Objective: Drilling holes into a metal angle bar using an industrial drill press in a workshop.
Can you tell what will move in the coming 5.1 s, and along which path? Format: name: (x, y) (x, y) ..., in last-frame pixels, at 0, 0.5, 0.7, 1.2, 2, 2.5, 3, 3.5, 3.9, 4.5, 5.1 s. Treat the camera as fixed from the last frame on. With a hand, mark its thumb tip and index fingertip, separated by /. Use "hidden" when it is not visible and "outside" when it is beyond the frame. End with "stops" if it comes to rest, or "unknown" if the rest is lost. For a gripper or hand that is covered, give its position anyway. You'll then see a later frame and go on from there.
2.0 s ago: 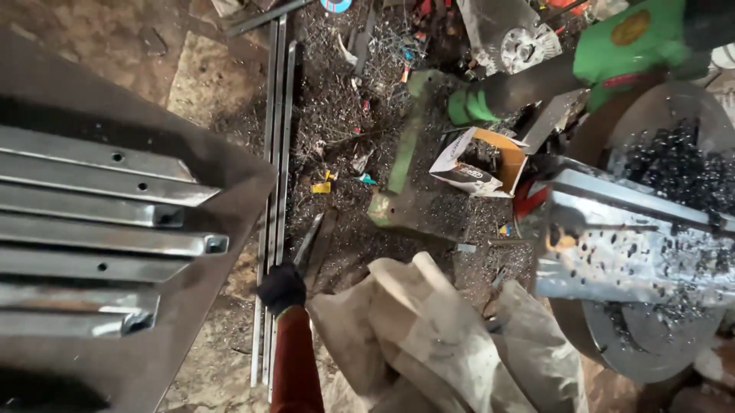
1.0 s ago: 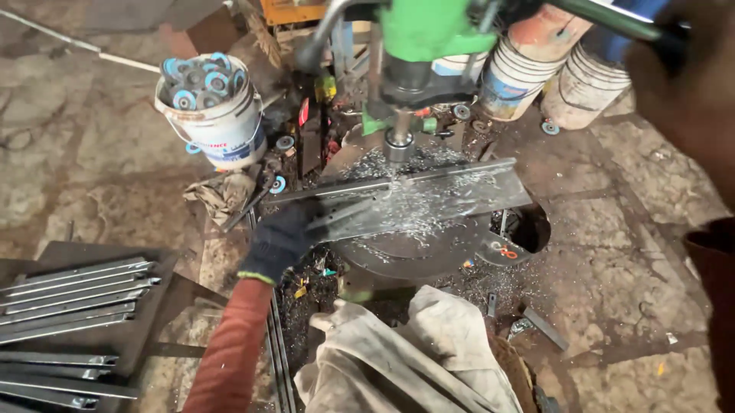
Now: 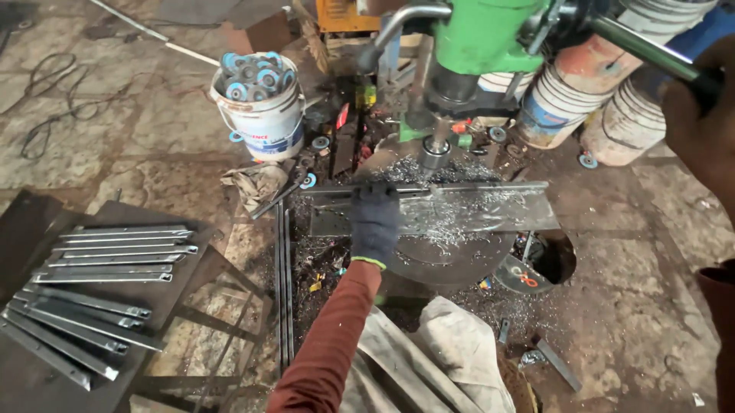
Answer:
drill press feed lever: (652, 54) (637, 60) (654, 48) (664, 52) (656, 58) (654, 63) (638, 61) (605, 91) (582, 106) (635, 69) (636, 75)
short steel bar: (370, 193) (337, 221) (316, 208) (321, 203) (338, 203) (369, 195) (375, 192) (378, 192) (379, 192) (375, 190) (372, 193)
left hand: (388, 196)/(386, 184) (339, 226)/(339, 215) (307, 205)/(299, 180) (299, 206)/(286, 187) (325, 195)/(265, 200) (398, 197)/(402, 187) (411, 196)/(410, 189) (409, 199)/(405, 190) (407, 199)/(403, 189) (410, 204)/(404, 192) (395, 199)/(396, 191)
right hand: (677, 98)/(698, 89) (666, 86)/(692, 81) (684, 99)/(700, 87) (698, 92)/(716, 78) (682, 88)/(709, 84) (679, 93)/(707, 87) (662, 95)/(688, 100) (603, 148)/(621, 142) (570, 159)/(589, 146) (654, 114)/(668, 109) (651, 116)/(669, 114)

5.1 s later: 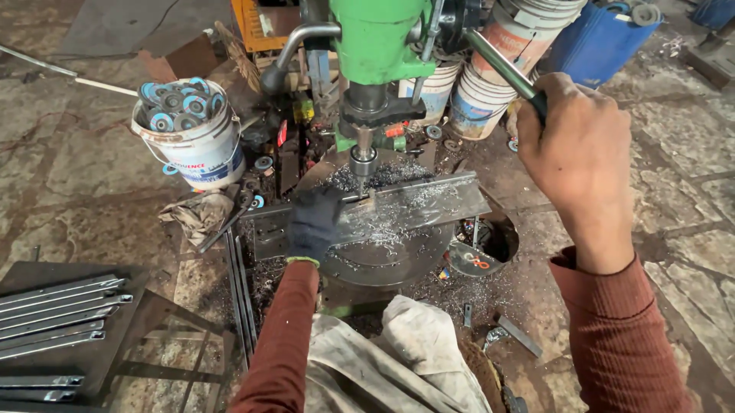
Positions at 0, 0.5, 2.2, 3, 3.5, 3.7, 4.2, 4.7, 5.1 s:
drill press feed lever: (505, 69) (501, 77) hidden hidden (491, 98) (498, 95) (496, 90) (490, 92) (472, 107)
short steel bar: (310, 208) (307, 208) outside hidden hidden hidden hidden hidden hidden
short steel bar: outside outside outside outside outside (192, 291) (308, 218) (304, 212) (301, 215)
left hand: (334, 210)/(334, 202) (343, 210)/(344, 212) outside outside outside (172, 323)/(182, 290) (297, 228)/(295, 221) (305, 216)/(306, 209) (303, 213)/(307, 207)
right hand: (524, 104)/(538, 100) (520, 124)/(533, 112) unknown

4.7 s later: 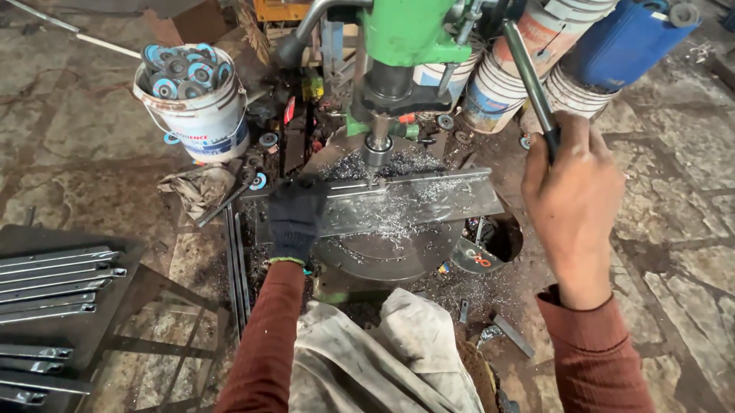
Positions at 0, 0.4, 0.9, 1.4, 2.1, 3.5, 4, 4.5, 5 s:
drill press feed lever: (531, 80) (505, 96) (526, 84) (535, 82) (508, 96) (531, 82) (530, 82) (508, 95) (533, 77)
short steel bar: (318, 193) (314, 194) (321, 195) (323, 198) (318, 195) (338, 215) (322, 201) (322, 199) (329, 205)
left hand: (320, 196)/(321, 190) (318, 193)/(322, 188) (319, 203)/(319, 190) (335, 201)/(339, 191) (341, 199)/(346, 190) (318, 223)/(317, 211) (296, 208)/(298, 198) (296, 204)/(294, 194) (322, 206)/(318, 200)
right hand: (537, 141)/(553, 125) (500, 152)/(518, 133) (536, 141)/(556, 116) (549, 134)/(561, 118) (503, 155)/(521, 133) (538, 139)/(557, 116) (535, 141)/(554, 116) (503, 152)/(523, 131) (545, 131)/(560, 110)

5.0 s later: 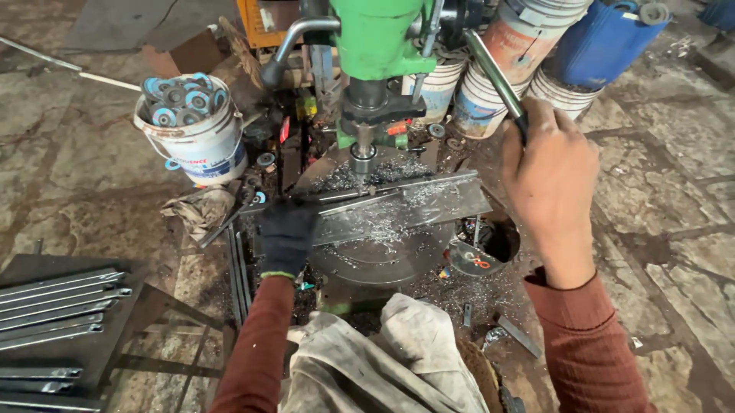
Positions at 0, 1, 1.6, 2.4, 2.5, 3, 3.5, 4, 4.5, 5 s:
drill press feed lever: (496, 77) (488, 86) (501, 80) (507, 86) (511, 84) (496, 84) (495, 86) (476, 102) (479, 99) (502, 87)
short steel bar: (322, 211) (316, 202) (292, 221) (303, 232) (305, 232) (307, 203) (308, 201) (306, 204) (305, 205) (309, 214)
left hand: (315, 212)/(311, 208) (329, 208)/(327, 195) (235, 241)/(229, 231) (339, 228)/(338, 207) (322, 227)/(324, 213) (329, 210)/(330, 199) (330, 207)/(332, 199) (330, 210)/(331, 200) (332, 209)/(329, 199) (329, 220)/(319, 199)
right hand: (512, 126)/(524, 105) (498, 142)/(514, 119) (515, 131)/(529, 112) (518, 137)/(532, 120) (522, 138)/(537, 121) (509, 141)/(523, 122) (509, 142)/(524, 126) (475, 159)/(490, 140) (480, 156)/(498, 134) (518, 139)/(530, 118)

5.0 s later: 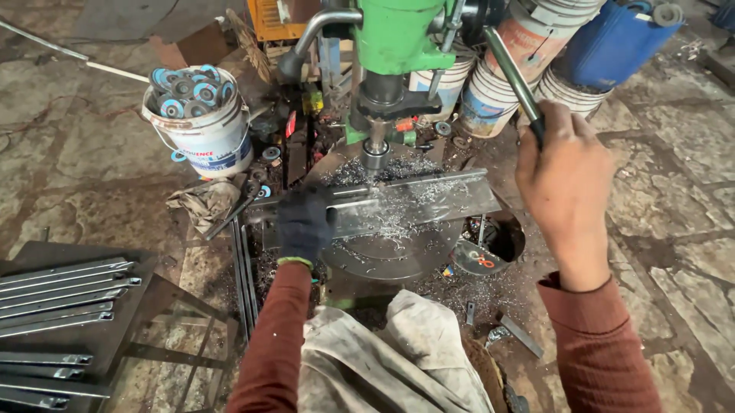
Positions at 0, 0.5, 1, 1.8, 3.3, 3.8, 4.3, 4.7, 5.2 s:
drill press feed lever: (513, 78) (513, 79) (510, 85) (498, 93) hidden hidden hidden (520, 60) (536, 68)
short steel bar: (6, 411) (6, 411) (6, 411) (6, 411) (6, 411) (22, 374) outside outside (331, 214)
left hand: (335, 211)/(325, 191) (331, 208)/(330, 203) (344, 209)/(342, 201) (346, 206)/(343, 195) unknown
right hand: (527, 130)/(540, 109) (525, 133)/(540, 111) (524, 140)/(539, 118) (503, 148)/(521, 127) unknown

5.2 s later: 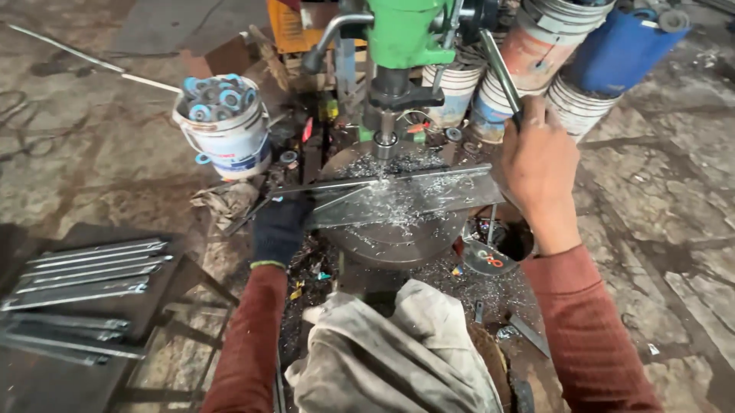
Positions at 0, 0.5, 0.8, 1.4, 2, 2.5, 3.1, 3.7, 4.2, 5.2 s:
drill press feed lever: (501, 75) (486, 79) (479, 78) (477, 82) (485, 78) (480, 87) (493, 68) (495, 70) (494, 69) (475, 100)
short steel bar: (319, 209) (325, 194) (323, 189) (323, 190) (328, 194) (329, 193) (329, 192) (351, 211) (331, 198) (327, 195)
left hand: (302, 214)/(312, 203) (316, 197)/(321, 187) (325, 198)/(327, 185) (323, 198)/(325, 187) (357, 198)/(358, 186) (360, 199)/(359, 191) (358, 203)/(351, 185) (346, 213)/(348, 204) (319, 204)/(314, 194) (324, 199)/(320, 194)
right hand: (507, 124)/(526, 105) (496, 133)/(509, 112) (492, 130)/(503, 115) (488, 132)/(502, 113) (499, 125)/(512, 105) (487, 139)/(499, 123) (511, 111)/(522, 97) (510, 114)/(523, 96) (509, 115)/(521, 97) (473, 147)/(489, 127)

